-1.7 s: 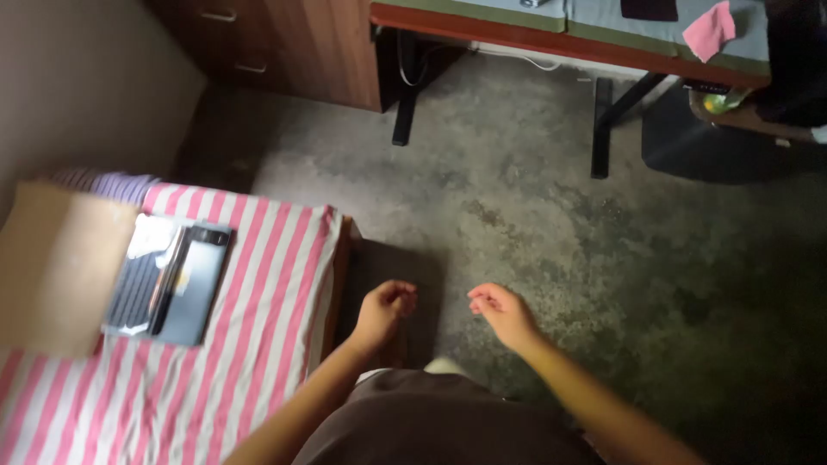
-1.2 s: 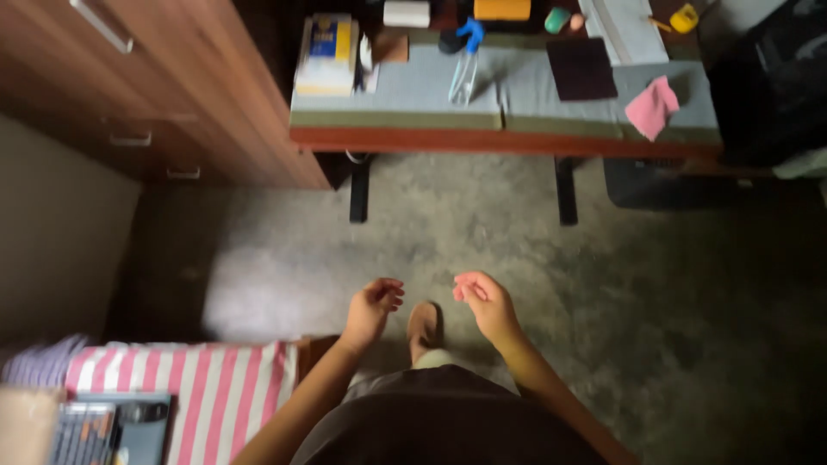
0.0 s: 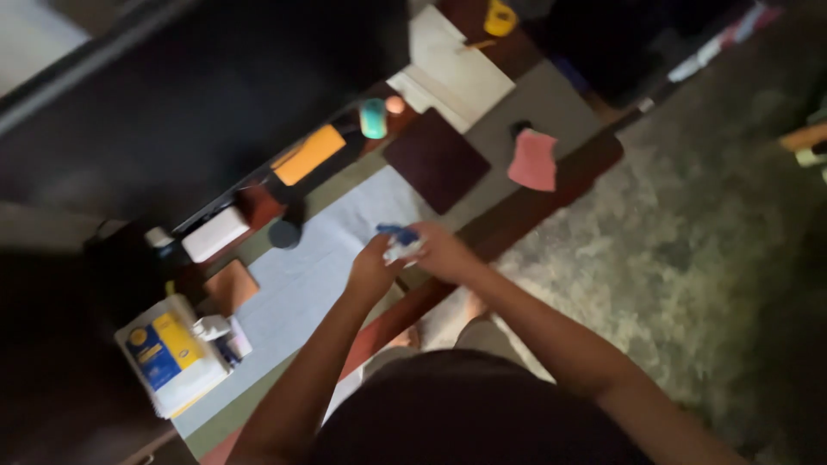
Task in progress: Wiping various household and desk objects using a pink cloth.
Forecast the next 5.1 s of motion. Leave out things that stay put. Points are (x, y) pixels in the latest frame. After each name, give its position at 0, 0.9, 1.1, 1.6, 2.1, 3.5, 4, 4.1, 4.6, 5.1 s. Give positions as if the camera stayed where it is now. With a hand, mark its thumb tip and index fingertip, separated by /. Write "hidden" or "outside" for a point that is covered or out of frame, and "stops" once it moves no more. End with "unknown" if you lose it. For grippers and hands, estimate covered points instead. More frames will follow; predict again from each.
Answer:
pink and green cloth: (534, 160) (534, 160) (534, 160) (534, 160) (534, 160) (541, 107) (469, 184) (443, 207) (422, 217) (428, 173)
clear spray bottle with blue nozzle: (402, 242) (684, 90) (660, 91) (601, 100) (618, 84) (618, 84) hidden hidden hidden hidden
small black rectangular device: (521, 130) (521, 130) (521, 130) (521, 130) (521, 130) hidden (472, 199) (461, 225) (408, 241) (409, 231)
left hand: (405, 259)/(394, 234) (631, 119)/(630, 110) (619, 112)/(617, 107) (619, 111)/(612, 110) (567, 162)/(558, 163) (537, 137)/(521, 137) (480, 208)/(452, 201) (440, 225)/(423, 214) (403, 217)/(390, 227) (399, 165)/(361, 161)
right hand: (406, 263)/(405, 235) (656, 116)/(668, 108) (634, 118)/(638, 117) (583, 119)/(599, 100) (585, 132)/(576, 136) (552, 119)/(534, 118) (463, 176)/(465, 194) (444, 206)/(449, 217) (414, 205)/(415, 203) (437, 166)/(437, 166)

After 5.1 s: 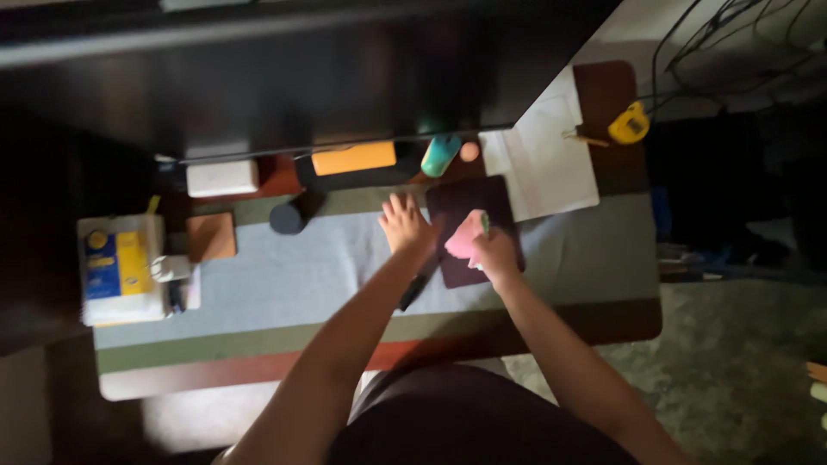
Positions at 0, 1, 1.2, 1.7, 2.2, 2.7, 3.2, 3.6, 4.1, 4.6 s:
pink and green cloth: (467, 236) (380, 255) (361, 287) (340, 310) (361, 294) (377, 255) (395, 272) (333, 326) (329, 332) (326, 338)
teal computer mouse: (441, 154) hidden hidden hidden hidden (371, 290) (366, 330) (365, 339) (363, 350) (317, 320)
left hand: (442, 218)/(408, 191) (368, 229)/(403, 212) (395, 268)/(395, 244) (347, 269)/(380, 262) (380, 301)/(378, 283) (373, 298)/(364, 262) (378, 351)/(346, 278) (314, 303)/(337, 252) (395, 366)/(369, 287) (293, 288)/(347, 267)
right hand: (479, 237)/(479, 234) (387, 255)/(395, 231) (366, 287)/(342, 262) (359, 317)/(339, 267) (382, 292)/(352, 270) (383, 251)/(368, 253) (382, 254)/(359, 260) (324, 343)/(320, 309) (357, 299)/(323, 284) (309, 318)/(312, 312)

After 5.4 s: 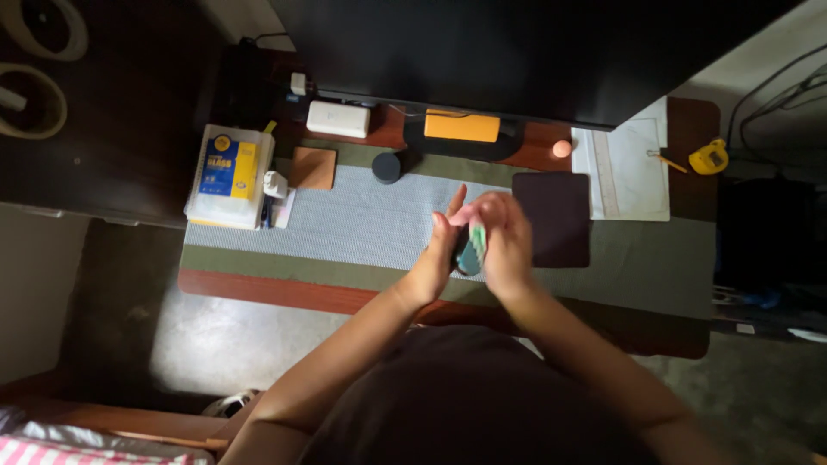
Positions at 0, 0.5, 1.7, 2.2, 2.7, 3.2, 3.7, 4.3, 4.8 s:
pink and green cloth: (472, 230) (466, 240) (479, 231) (506, 282) (472, 263) (318, 443) outside outside outside
small black rectangular device: hidden hidden hidden (479, 253) (452, 260) (259, 431) outside outside outside
teal computer mouse: (467, 254) (459, 263) (471, 197) (432, 235) (395, 303) outside outside outside outside
left hand: (432, 213)/(463, 189) (433, 225)/(445, 182) (463, 210)/(466, 176) (436, 237)/(420, 227) (414, 302)/(388, 296) outside outside outside outside
right hand: (481, 204)/(479, 201) (467, 225)/(466, 211) (468, 232)/(480, 188) (493, 261)/(500, 243) (471, 267)/(459, 246) (284, 445)/(270, 434) outside outside outside

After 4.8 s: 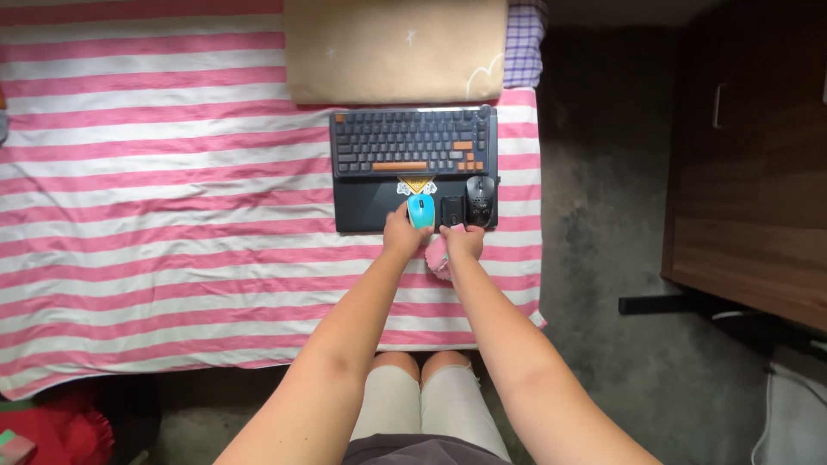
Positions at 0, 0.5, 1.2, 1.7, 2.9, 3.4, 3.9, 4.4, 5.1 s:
pink and green cloth: (438, 256) (441, 253) (464, 269) outside outside outside outside outside outside
left hand: (431, 232)/(409, 202) (429, 222)/(412, 194) (456, 263)/(443, 237) outside outside outside outside outside outside
right hand: (441, 228)/(466, 228) (456, 228)/(465, 225) (481, 249)/(488, 242) outside/(655, 458) outside outside outside outside outside

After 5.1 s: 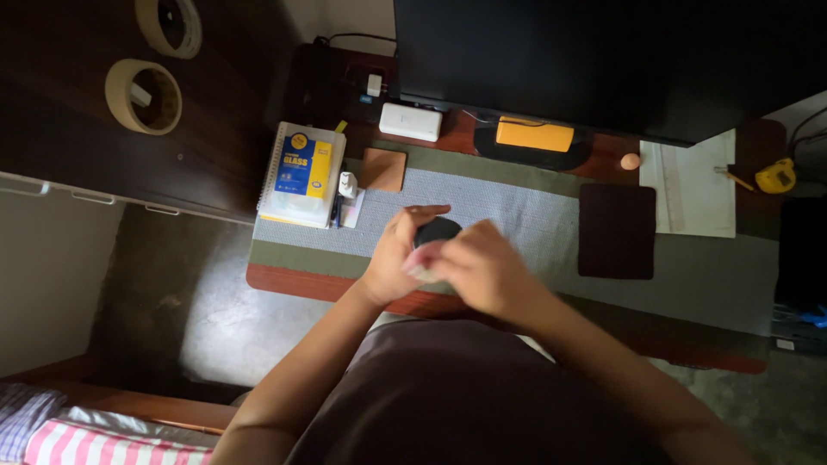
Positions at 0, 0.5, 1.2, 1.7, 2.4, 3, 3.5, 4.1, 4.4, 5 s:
pink and green cloth: (425, 262) (440, 238) (470, 238) (483, 240) (484, 244) (493, 233) (489, 229) (458, 234) (378, 243) (317, 296)
round black speaker: (437, 235) (445, 254) (448, 223) (464, 208) (471, 209) (478, 213) (462, 223) (416, 228) (386, 224) (299, 341)
left hand: (454, 265)/(433, 217) (463, 273)/(448, 227) (451, 227)/(450, 212) (484, 220)/(447, 194) (451, 213)/(456, 180) (491, 232)/(463, 175) (468, 241)/(441, 190) (445, 265)/(420, 195) (407, 245)/(382, 188) (364, 321)/(288, 291)
right hand: (451, 263)/(442, 257) (458, 238)/(455, 236) (480, 216)/(471, 204) (492, 210)/(488, 195) (497, 208)/(479, 197) (501, 219)/(490, 203) (494, 223)/(486, 213) (477, 220)/(467, 205) (401, 265)/(386, 237) (338, 296)/(311, 290)

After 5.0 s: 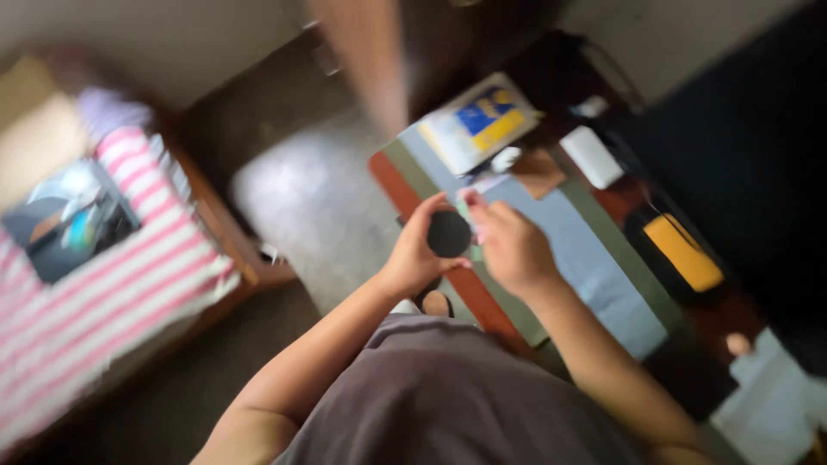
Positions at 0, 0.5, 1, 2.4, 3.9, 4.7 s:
pink and green cloth: (470, 216) (237, 293) outside hidden (234, 366) (482, 239)
round black speaker: (447, 234) (219, 345) outside outside outside hidden
left hand: (469, 266)/(441, 194) (300, 320)/(231, 292) (79, 423)/(2, 415) (83, 276)/(71, 254) (225, 356)/(235, 353) (456, 193)/(472, 172)
right hand: (485, 229)/(470, 208) (266, 300)/(246, 300) (26, 429)/outside (64, 256)/(62, 232) (267, 371)/(264, 349) (486, 254)/(484, 245)

